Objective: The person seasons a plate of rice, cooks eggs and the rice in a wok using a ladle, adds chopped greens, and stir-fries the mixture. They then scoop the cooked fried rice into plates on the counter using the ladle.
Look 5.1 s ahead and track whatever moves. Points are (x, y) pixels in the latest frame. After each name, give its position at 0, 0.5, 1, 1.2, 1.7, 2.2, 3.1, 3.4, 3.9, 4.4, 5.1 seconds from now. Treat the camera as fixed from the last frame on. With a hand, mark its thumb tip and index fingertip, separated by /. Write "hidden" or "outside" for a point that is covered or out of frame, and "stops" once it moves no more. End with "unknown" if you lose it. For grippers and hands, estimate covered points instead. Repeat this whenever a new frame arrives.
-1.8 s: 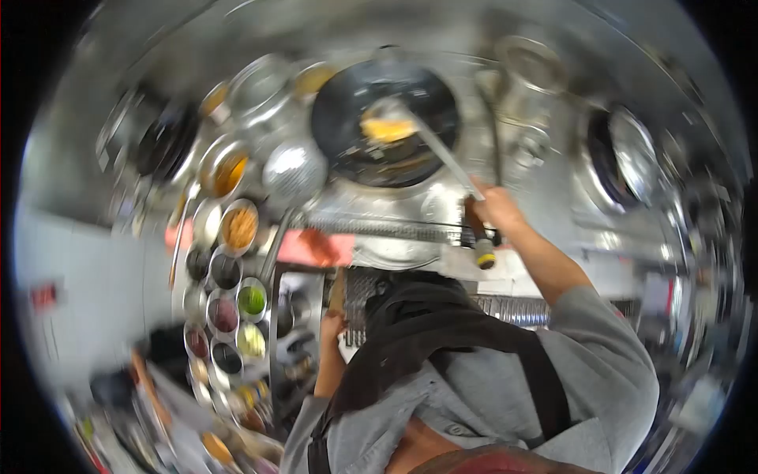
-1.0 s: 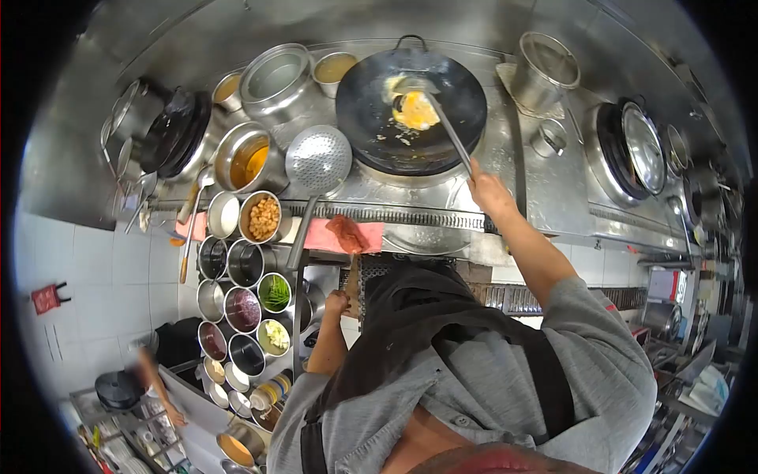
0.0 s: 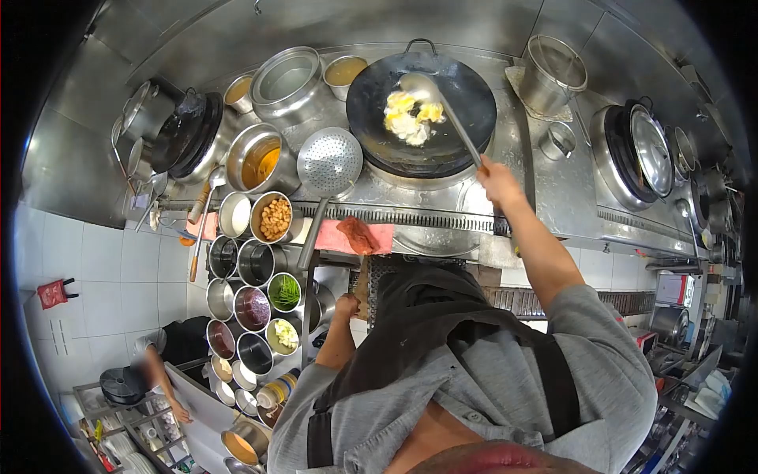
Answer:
long metal ladle with wooden handle: (461, 130) (459, 142) (457, 132) (457, 146) (460, 155) (451, 131) (453, 130) (466, 125) (465, 125) (482, 135) (468, 136)
left hand: (356, 300)/(358, 301) (357, 325)/(358, 327) (356, 320)/(358, 320) (353, 314)/(353, 312) (364, 330)/(365, 333) (359, 318)/(358, 315) (365, 319)/(365, 317) (362, 322)/(363, 322) (373, 316)/(374, 317) (383, 318)/(384, 318) (478, 278)/(476, 266)
right hand: (474, 177)/(474, 166) (476, 192)/(479, 178) (481, 173)/(477, 164) (473, 192)/(475, 172) (499, 201)/(498, 178) (474, 182)/(472, 162) (470, 179)/(473, 159) (485, 163)/(488, 145) (485, 174)/(486, 152) (509, 187)/(505, 165) (507, 171)/(499, 160)

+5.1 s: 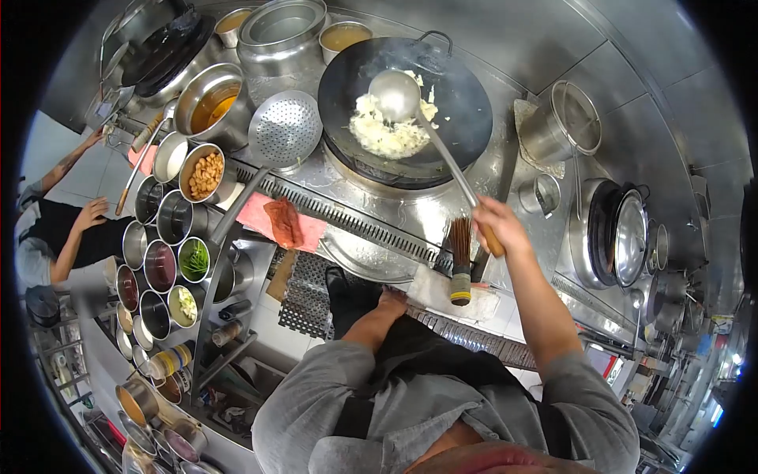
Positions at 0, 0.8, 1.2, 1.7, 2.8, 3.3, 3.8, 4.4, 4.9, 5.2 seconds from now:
long metal ladle with wooden handle: (447, 156) (474, 182) (464, 182) (427, 175) (438, 221) (447, 148) (498, 209) (492, 175) (429, 200) (362, 197)
shallow steel rice bowl: hidden hidden outside outside (254, 463) (246, 242) (397, 57) (408, 79) (210, 372) outside
scrambled egg and rice mixture: (390, 124) (407, 138) (395, 134) (395, 134) (395, 134) (404, 121) stops
left hand: (404, 304)/(405, 290) (301, 357)/(296, 356) (292, 366)/(289, 358) (272, 448)/(268, 443) outside (235, 281)/(227, 279) (367, 69)/(365, 65) (369, 97)/(366, 94) (226, 395)/(222, 389) outside
right hand: (476, 214)/(472, 195) (503, 253)/(506, 224) (469, 220)/(471, 199) (431, 213)/(436, 192) (438, 261)/(444, 229) (472, 221)/(478, 195) (531, 288)/(536, 267) (513, 266)/(515, 255) (429, 265)/(432, 265) (364, 238)/(370, 248)

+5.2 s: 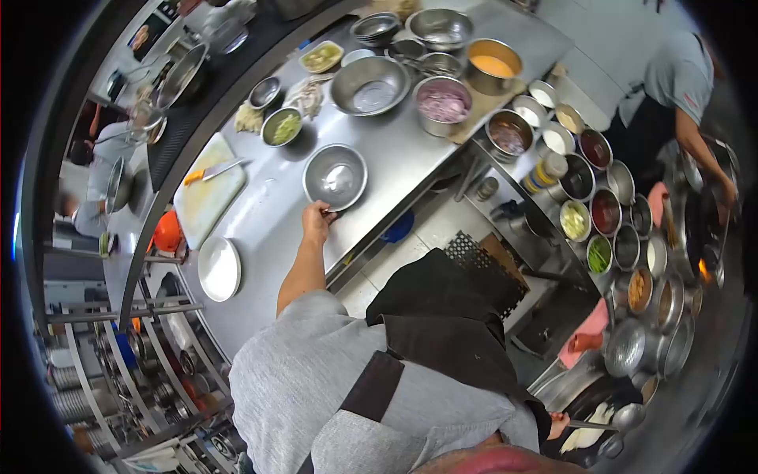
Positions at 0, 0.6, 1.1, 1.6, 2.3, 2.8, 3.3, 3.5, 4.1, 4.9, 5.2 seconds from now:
long metal ladle with wooden handle: (592, 425) (577, 444) (565, 457) (576, 459) (579, 453) (580, 464) (571, 450) outside (560, 468) outside (550, 470)
shallow steel rice bowl: (335, 178) (249, 178) hidden hidden hidden hidden hidden hidden hidden hidden hidden
small steel bowl of chopped greens: (282, 127) (285, 127) (387, 160) (625, 319) (625, 344) stops
reddish-brown cloth: (585, 342) (585, 342) (585, 342) (585, 342) (584, 344) (594, 361) (600, 408) (587, 422) (574, 418) (585, 429) (581, 425)
scrambled egg and rice mixture: (590, 428) (590, 428) (588, 430) (590, 428) (597, 429) (594, 429) (591, 431) (590, 432) (605, 433) (592, 422) (600, 430)
left hand: (329, 204)/(329, 202) (315, 132)/(309, 131) (376, 178)/(377, 171) (615, 300)/(616, 298) (585, 341)/(589, 327) (596, 355)/(595, 350) (606, 405)/(600, 402) (587, 421)/(588, 418) (570, 414)/(577, 409) (583, 424)/(587, 420) (581, 421)/(587, 416)
right hand: (568, 414)/(562, 416) (586, 456)/(589, 452) (531, 465)/(537, 468) (535, 470)/(547, 473) (543, 460)/(550, 466) (551, 466)/(556, 471) (522, 470)/(540, 470) outside outside outside outside

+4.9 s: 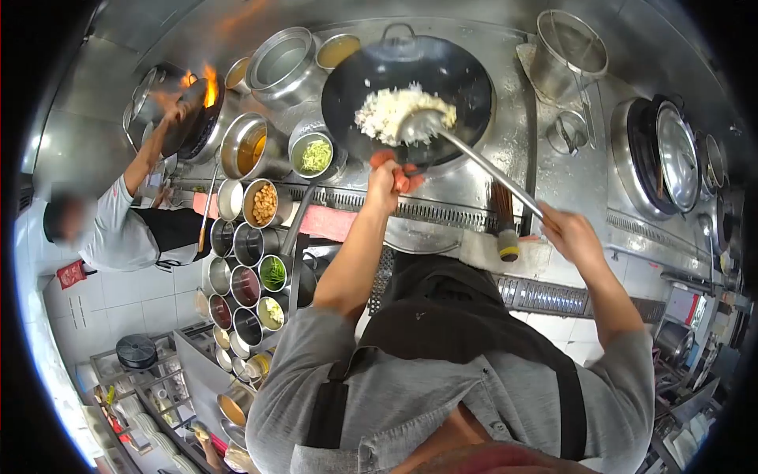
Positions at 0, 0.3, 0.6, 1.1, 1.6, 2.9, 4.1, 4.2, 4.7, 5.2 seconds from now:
long metal ladle with wooden handle: (488, 167) (480, 160) (467, 125) (358, 48) (349, 35) (340, 50) (371, 47) (360, 41) (361, 70) (365, 28)
black wok: (406, 102) (404, 112) (408, 88) (413, 88) stops
reddish-brown cloth: (397, 171) (390, 199) (378, 158) (373, 152) stops
scrambled egg and rice mixture: (403, 115) (402, 91) (380, 88) (324, 66) (324, 61) (317, 61) (343, 71) (325, 67) (326, 71) (333, 69)
left hand: (397, 171)/(394, 160) (391, 192)/(386, 175) (385, 150)/(383, 144) stops
right hand: (545, 227)/(539, 200) (510, 243)/(512, 216) (512, 173)/(519, 149) (378, 12)/(388, 16) outside/(361, 1) (353, 17)/(367, 24) (392, 9)/(402, 17) outside/(393, 9) (373, 38)/(383, 41) outside

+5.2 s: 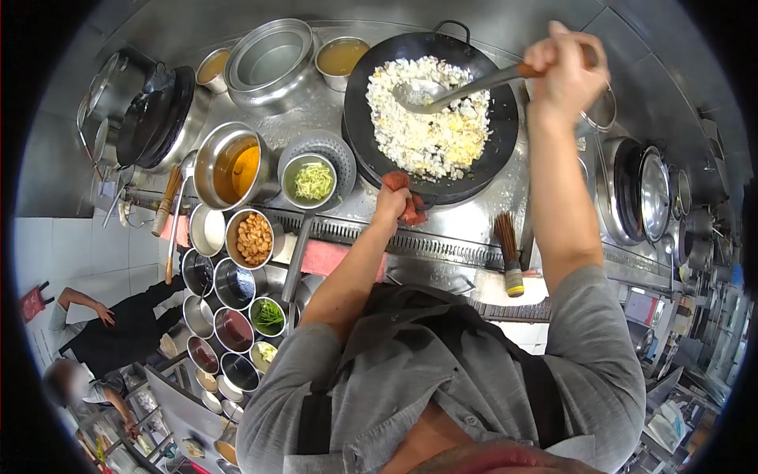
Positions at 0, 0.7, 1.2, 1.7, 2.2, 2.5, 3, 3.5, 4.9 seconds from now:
long metal ladle with wooden handle: (488, 82) (482, 78) (492, 111) (461, 95) (488, 103) (537, 153) (540, 179) (532, 159) (448, 82)
black wok: (431, 115) (433, 115) (431, 116) (428, 115) (433, 121) (427, 159) (450, 152) (446, 144) (425, 110)
reddish-brown cloth: (405, 198) (403, 197) (404, 198) (404, 197) (403, 198) (410, 252) (421, 235) (419, 224) (408, 199)
scrambled egg and rice mixture: (429, 117) (430, 116) (419, 115) (426, 118) (427, 137) (421, 196) (462, 192) (460, 178) (383, 101)
left hand: (408, 196)/(405, 178) (405, 194)/(404, 179) (405, 195)/(403, 179) (404, 195)/(403, 179) (405, 196)/(405, 181) (416, 243)/(412, 224) (422, 238)/(416, 215) (422, 225)/(420, 207) (411, 199)/(406, 182)
right hand: (559, 31)/(562, 48) (525, 18)/(530, 36) (558, 73)/(566, 92) (487, 55)/(496, 68) (534, 22)/(543, 42) outside/(621, 18) (601, 59)/(610, 78) (564, 46)/(577, 66) (515, 35)/(523, 55)

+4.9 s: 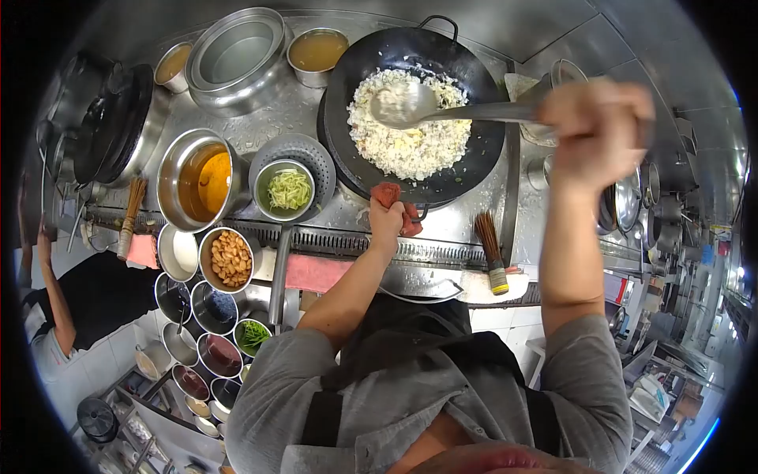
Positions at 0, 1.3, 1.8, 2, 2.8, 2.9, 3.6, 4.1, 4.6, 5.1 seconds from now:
long metal ladle with wooden handle: (488, 111) (535, 116) (542, 124) (552, 133) (595, 178) (595, 194) (533, 189) (541, 185) (527, 139) (520, 106)
black wok: (415, 114) (424, 118) (421, 119) (422, 123) (430, 162) (428, 192) (432, 159) (431, 161) (422, 119) (421, 119)
reddish-brown cloth: (397, 209) (394, 209) (391, 207) (390, 207) (413, 253) (419, 298) (399, 245) (406, 256) (396, 207) (396, 209)
scrambled egg and rice mixture: (409, 124) (481, 154) (510, 169) (512, 183) (470, 198) (466, 238) (451, 191) (459, 177) (474, 147) (468, 141)
left hand: (400, 209)/(393, 190) (396, 207)/(390, 189) (392, 203)/(384, 190) (389, 200)/(381, 187) (418, 253)/(407, 226) (426, 283)/(409, 253) (403, 248)/(399, 228) (409, 259)/(406, 238) (400, 210)/(392, 188) (397, 209)/(389, 188)
right hand: (571, 76)/(575, 99) (598, 64)/(598, 81) (557, 94)/(561, 107) (575, 85)/(579, 102) (675, 65)/(678, 87) (687, 68)/(688, 89) (594, 98)/(598, 124) (602, 109)/(603, 121) (576, 90)/(579, 106) (569, 43)/(574, 61)

